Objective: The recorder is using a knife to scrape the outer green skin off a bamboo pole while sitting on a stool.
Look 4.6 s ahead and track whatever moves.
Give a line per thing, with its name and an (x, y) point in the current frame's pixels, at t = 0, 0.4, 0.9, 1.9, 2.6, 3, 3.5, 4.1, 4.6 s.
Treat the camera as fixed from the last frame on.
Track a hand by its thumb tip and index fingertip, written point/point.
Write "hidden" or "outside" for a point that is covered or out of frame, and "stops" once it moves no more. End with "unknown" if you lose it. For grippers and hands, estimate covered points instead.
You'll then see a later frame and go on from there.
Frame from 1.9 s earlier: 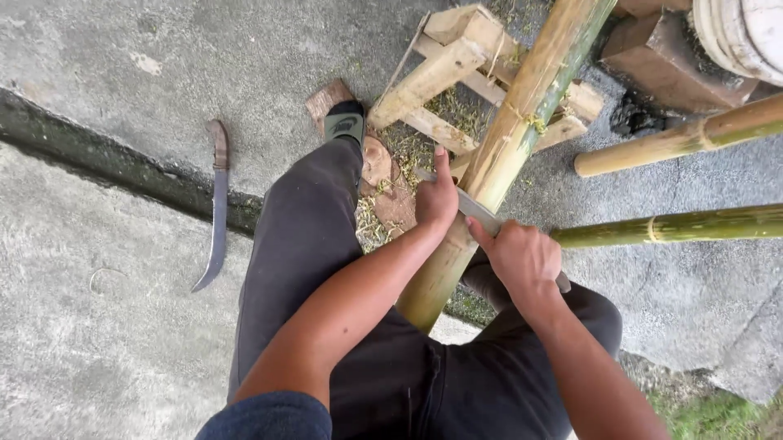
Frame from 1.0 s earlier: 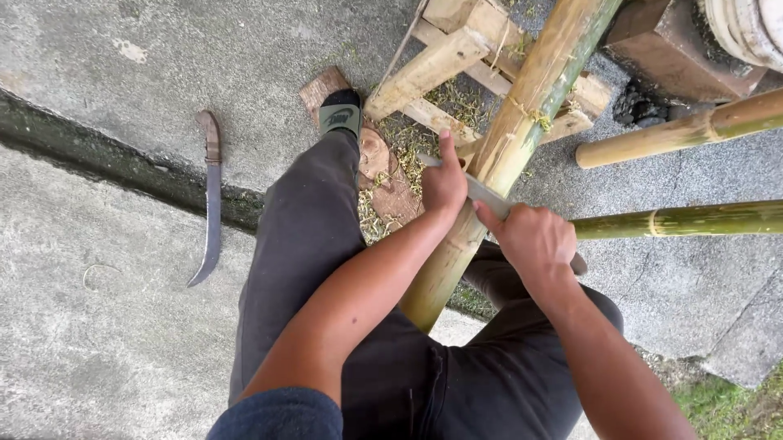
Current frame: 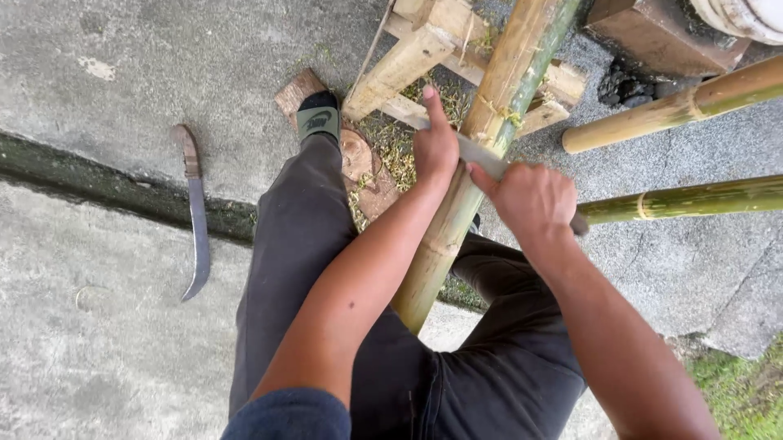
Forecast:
straight knife with dark handle: (492, 163) (497, 152) (578, 169) (556, 167) (542, 165) (514, 177) (530, 206) (522, 194) (527, 180)
partly scraped bamboo pole: (487, 132) (487, 132) (486, 170) (523, 174) stops
left hand: (429, 96)/(454, 146) (433, 75)/(460, 127) (519, 165)/(497, 126) (510, 121)/(500, 127) (519, 103)/(511, 119) (525, 78)/(524, 113) (531, 151)/(514, 137) (518, 144)/(511, 109) (531, 131)/(512, 118)
right hand: (469, 173)/(518, 207) (474, 158)/(522, 188) (556, 178)/(548, 210) (536, 186)/(535, 210) (528, 182)/(528, 202) (521, 197)/(519, 218) (500, 209)/(533, 218) (492, 195)/(517, 208) (497, 181)/(523, 194)

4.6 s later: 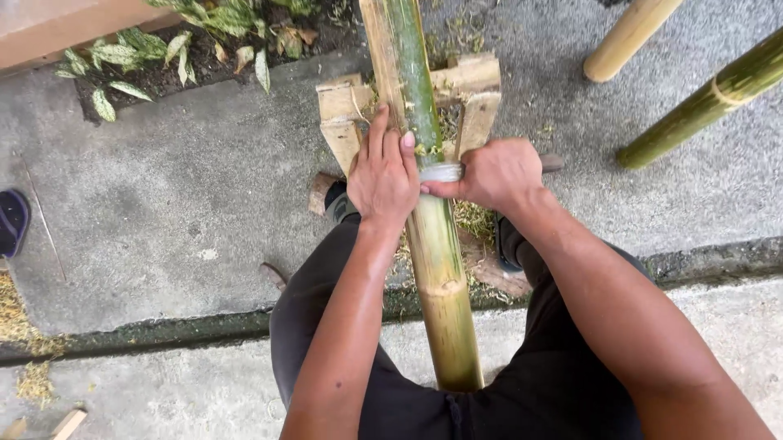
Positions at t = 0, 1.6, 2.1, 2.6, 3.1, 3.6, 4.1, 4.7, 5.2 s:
straight knife with dark handle: (455, 172) (438, 69) (436, 66) (434, 63) (452, 201) (449, 185) (444, 145) (432, 74) (428, 52)
right hand: (426, 193)/(479, 177) (405, 86)/(458, 73) unknown

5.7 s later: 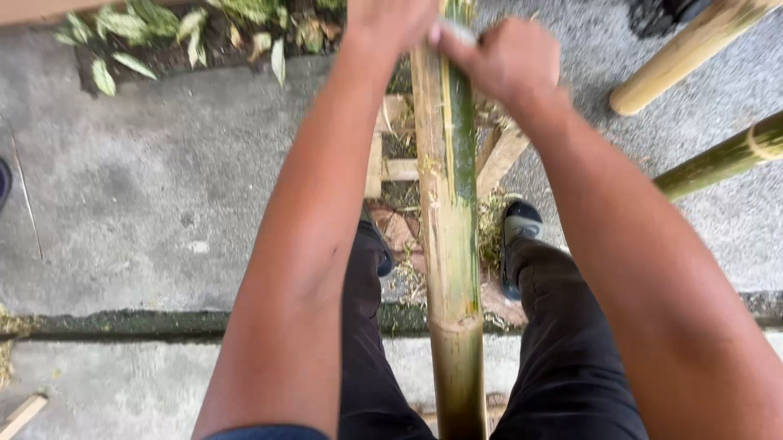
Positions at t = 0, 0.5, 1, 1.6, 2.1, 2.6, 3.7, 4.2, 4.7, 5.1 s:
straight knife with dark handle: (465, 37) (483, 218) (478, 187) (471, 109) (479, 104) (487, 99) (479, 197) (476, 167) (471, 116) (469, 91)
left hand: outside/(425, 8) (437, 184)/(414, 147) (429, 144)/(410, 116) (418, 54)/(396, 26) unknown
right hand: (433, 45)/(481, 65) (456, 236)/(510, 225) (447, 205)/(503, 197) (436, 126)/(505, 131) unknown

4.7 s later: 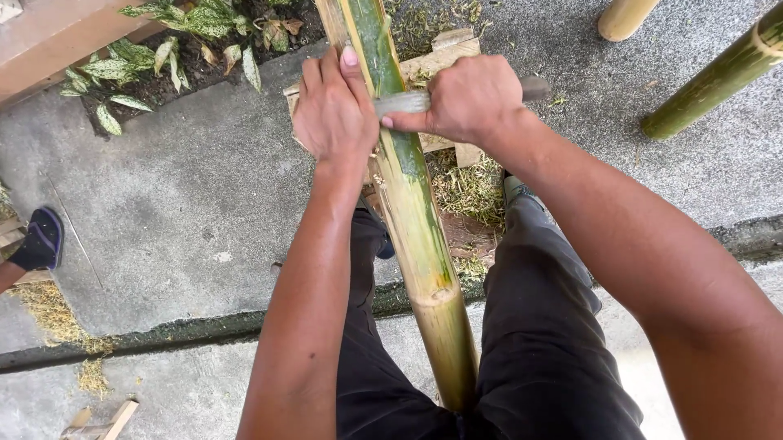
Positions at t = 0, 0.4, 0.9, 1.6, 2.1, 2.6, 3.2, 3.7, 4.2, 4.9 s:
straight knife with dark handle: (421, 101) (415, 76) (428, 115) (446, 171) (451, 186) (452, 175) (429, 110) hidden hidden (430, 161)
left hand: (346, 56)/(332, 53) (340, 28)/(331, 28) unknown
right hand: (386, 130)/(461, 113) (380, 102)/(452, 89) unknown

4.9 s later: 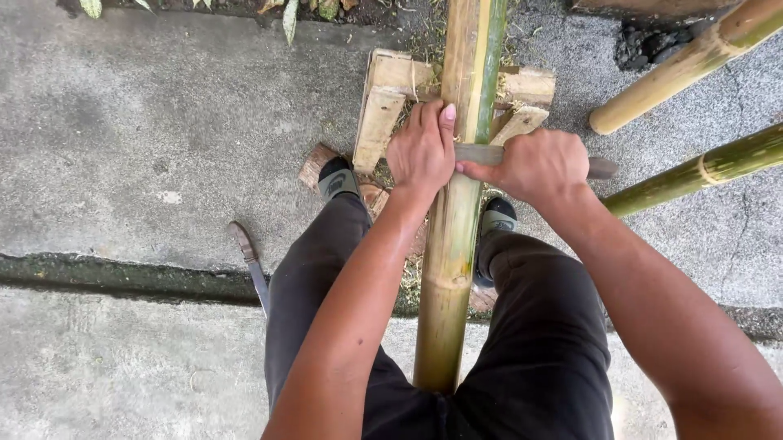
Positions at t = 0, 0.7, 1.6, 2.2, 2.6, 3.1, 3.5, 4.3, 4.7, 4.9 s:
straight knife with dark handle: (492, 155) (494, 122) hidden hidden (498, 167) (498, 133) (497, 94) (493, 5) (468, 175) (471, 161)
left hand: (447, 109)/(439, 105) (452, 71)/(442, 81) unknown
right hand: (459, 173)/(527, 182) (462, 139)/(529, 146) unknown

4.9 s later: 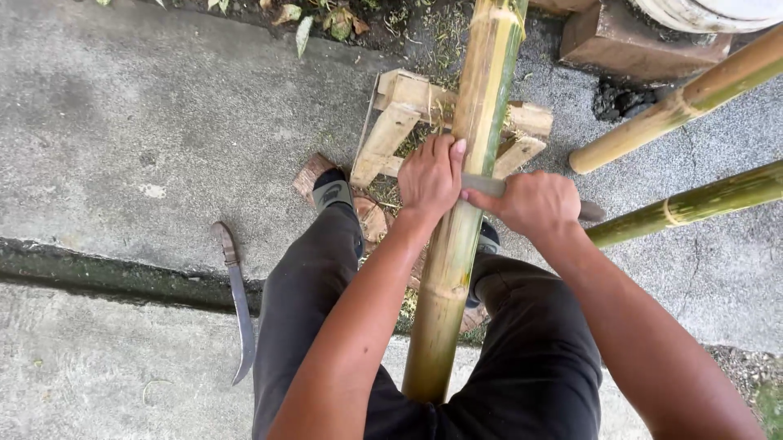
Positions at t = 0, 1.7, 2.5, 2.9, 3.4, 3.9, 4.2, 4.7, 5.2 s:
straight knife with dark handle: (494, 187) (500, 57) (506, 172) (510, 132) (516, 73) (524, 53) (501, 205) (492, 222) (490, 218)
left hand: (458, 141)/(451, 141) (476, 21)/(465, 37) (472, 128)/(463, 122) (480, 86)/(467, 86) (487, 20)/(472, 30) unknown
right hand: (464, 198)/(519, 209) (476, 60)/(524, 71) (479, 182)/(528, 191) (486, 141)/(539, 161) (494, 76)/(548, 93) (496, 62)/(530, 78) (475, 213)/(503, 221) (468, 231)/(490, 237) (468, 229)/(493, 236)

